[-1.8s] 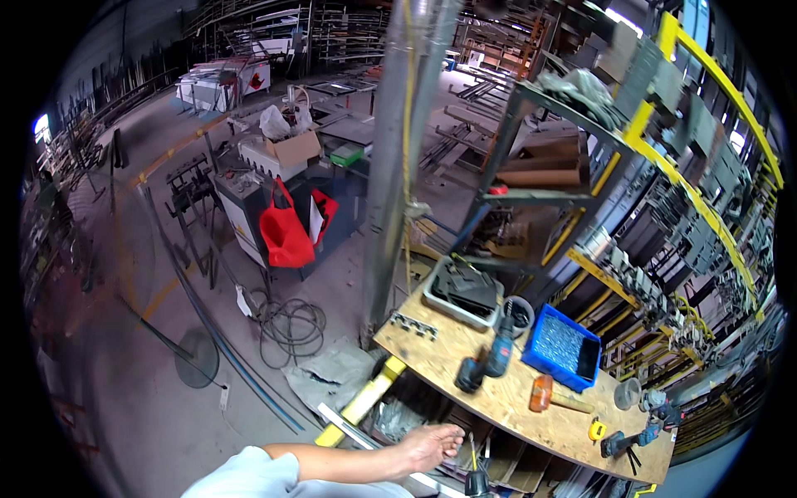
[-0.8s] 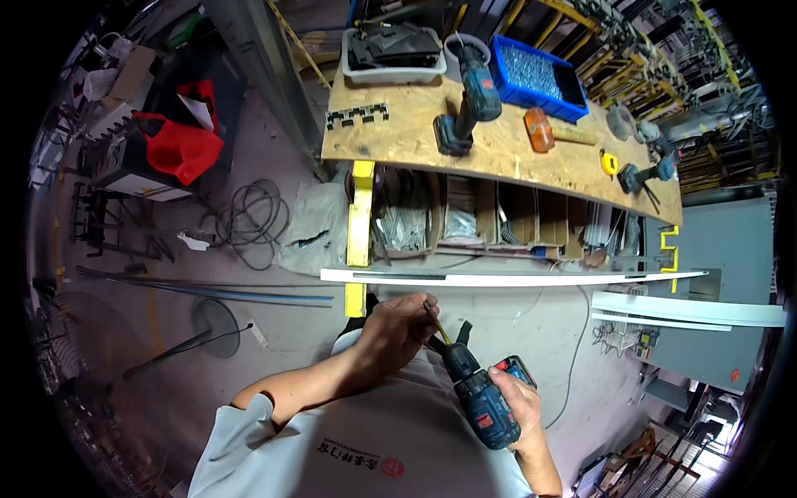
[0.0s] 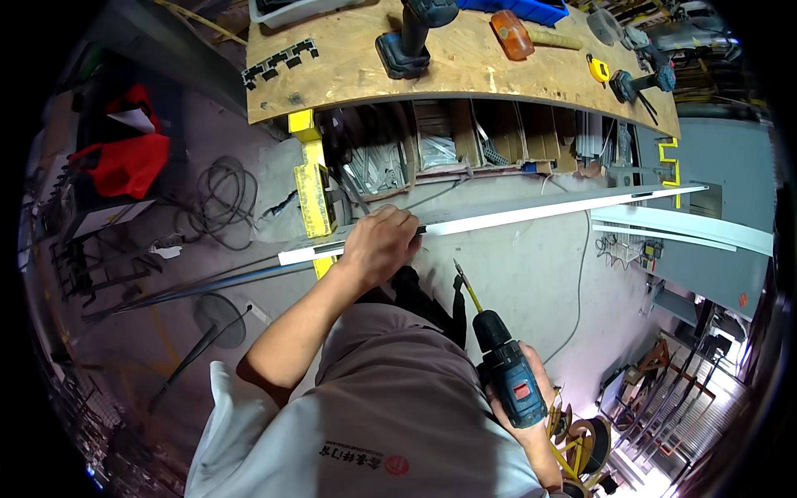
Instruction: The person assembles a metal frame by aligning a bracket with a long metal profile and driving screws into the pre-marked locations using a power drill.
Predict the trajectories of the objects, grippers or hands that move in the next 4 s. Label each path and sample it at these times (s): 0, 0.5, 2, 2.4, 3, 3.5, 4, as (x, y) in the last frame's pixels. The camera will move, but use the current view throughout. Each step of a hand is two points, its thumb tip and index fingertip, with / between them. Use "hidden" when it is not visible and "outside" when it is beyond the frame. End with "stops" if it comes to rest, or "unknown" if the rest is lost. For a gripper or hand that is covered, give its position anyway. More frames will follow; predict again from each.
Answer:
blue and black cordless drill: (511, 376) (502, 372) (489, 351) (477, 341) (454, 334) (448, 336) (448, 339)
long white metal profile: (504, 214) (441, 182) (467, 191) (469, 194) (474, 203) (473, 211) (473, 219)
small silver screw: (456, 264) (443, 257) (429, 247) (425, 238) (422, 241) (422, 248) (422, 252)
left hand: (416, 241)/(410, 228) (420, 252)/(417, 241) (417, 255)/(416, 243) (414, 258)/(415, 243) stops
right hand: (489, 387)/(520, 345) (475, 383)/(508, 339) (472, 369)/(497, 306) (465, 365)/(484, 290) (477, 357)/(461, 285) (469, 353)/(456, 292) (474, 354)/(456, 298)

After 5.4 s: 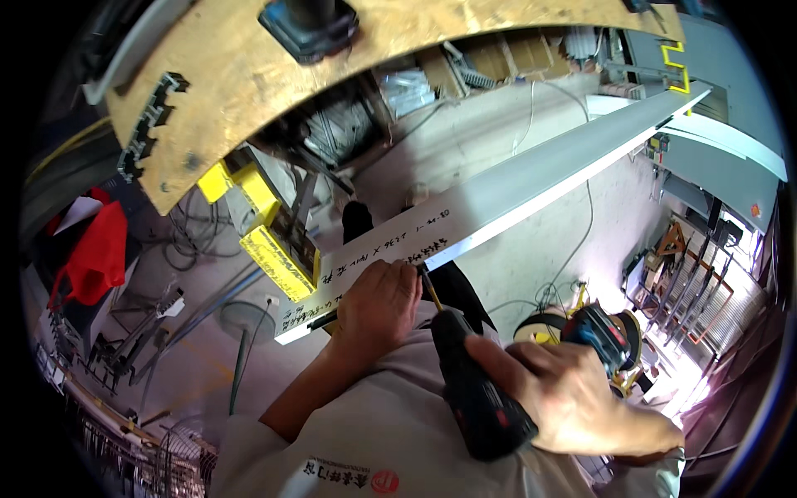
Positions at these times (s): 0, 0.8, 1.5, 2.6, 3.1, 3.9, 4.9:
blue and black cordless drill: (483, 396) (606, 299) (659, 243) (671, 220) (598, 344) (460, 461) (489, 445)
long white metal profile: (504, 199) (571, 78) (571, 78) (571, 78) (571, 78) (571, 78) (652, 225)
left hand: (414, 284)/(411, 274) (477, 22)/(452, 38) outside (639, 71)/(625, 90) (471, 292)/(472, 283) (335, 249)/(348, 250) (411, 315)/(420, 331)
right hand: (509, 389)/(483, 338) (596, 332)/(615, 269) (651, 267)/(665, 218) (654, 248)/(684, 194) (564, 371)/(634, 309) (445, 461)/(499, 448) (479, 445)/(508, 429)

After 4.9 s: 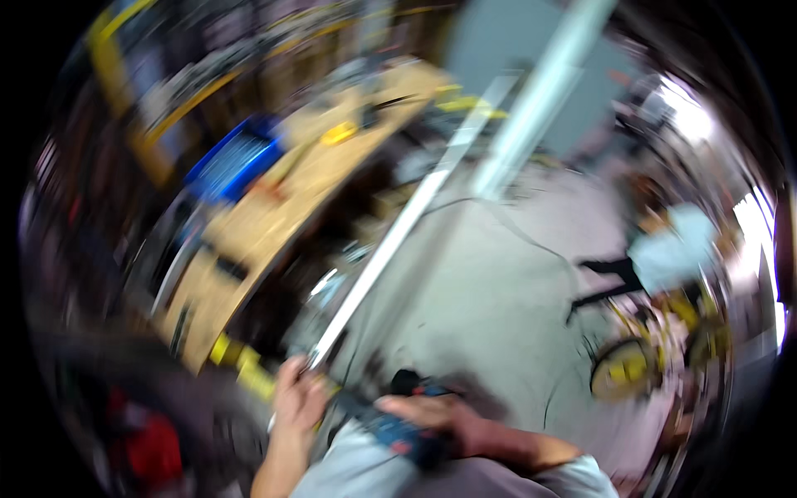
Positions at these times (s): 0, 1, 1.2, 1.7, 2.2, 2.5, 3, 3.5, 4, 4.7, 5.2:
blue and black cordless drill: (401, 432) (357, 433) (346, 437) (321, 437) (303, 437) (291, 440) (268, 437) (253, 428) (242, 420) (231, 413) (305, 436)
long white metal profile: (398, 234) (319, 321) (317, 325) (305, 337) (304, 339) (304, 342) (299, 346) (298, 347) (297, 348) (300, 345) (361, 275)
left hand: (295, 356)/(304, 363) (304, 411)/(298, 405) (309, 412)/(303, 408) (307, 411)/(299, 408) (309, 412)/(300, 406) (311, 413)/(302, 406) (310, 416)/(299, 408) (313, 419)/(294, 410) (310, 421)/(295, 410) (311, 424)/(295, 412) (309, 418)/(303, 415)
right hand: (406, 443)/(385, 400) (387, 441)/(352, 405) (383, 450)/(348, 408) (364, 443)/(329, 405) (353, 446)/(318, 405) (352, 458)/(323, 413) (349, 458)/(316, 417) (342, 460)/(301, 418) (325, 453)/(294, 419) (317, 450)/(278, 411) (328, 434)/(286, 409)

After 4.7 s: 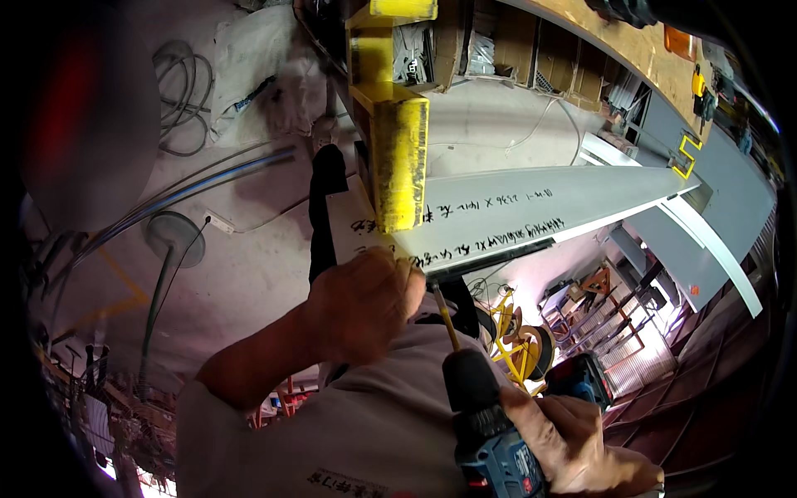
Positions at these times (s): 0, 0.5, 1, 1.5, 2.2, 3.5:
blue and black cordless drill: (496, 448) (483, 410) (718, 208) (668, 26) (669, 7) hidden
long white metal profile: (545, 209) (626, 218) (605, 186) (616, 166) (664, 181) (712, 257)
left hand: (404, 292)/(415, 277) (384, 254)/(387, 249) (382, 264)/(378, 242) (530, 229)/(523, 235) (560, 163)/(552, 159) (716, 343)/(726, 347)
right hand: (495, 443)/(512, 387) (515, 422)/(507, 369) (721, 233)/(738, 204) (700, 77)/(716, 73) (667, 183)/(678, 175) (720, 263)/(718, 244)

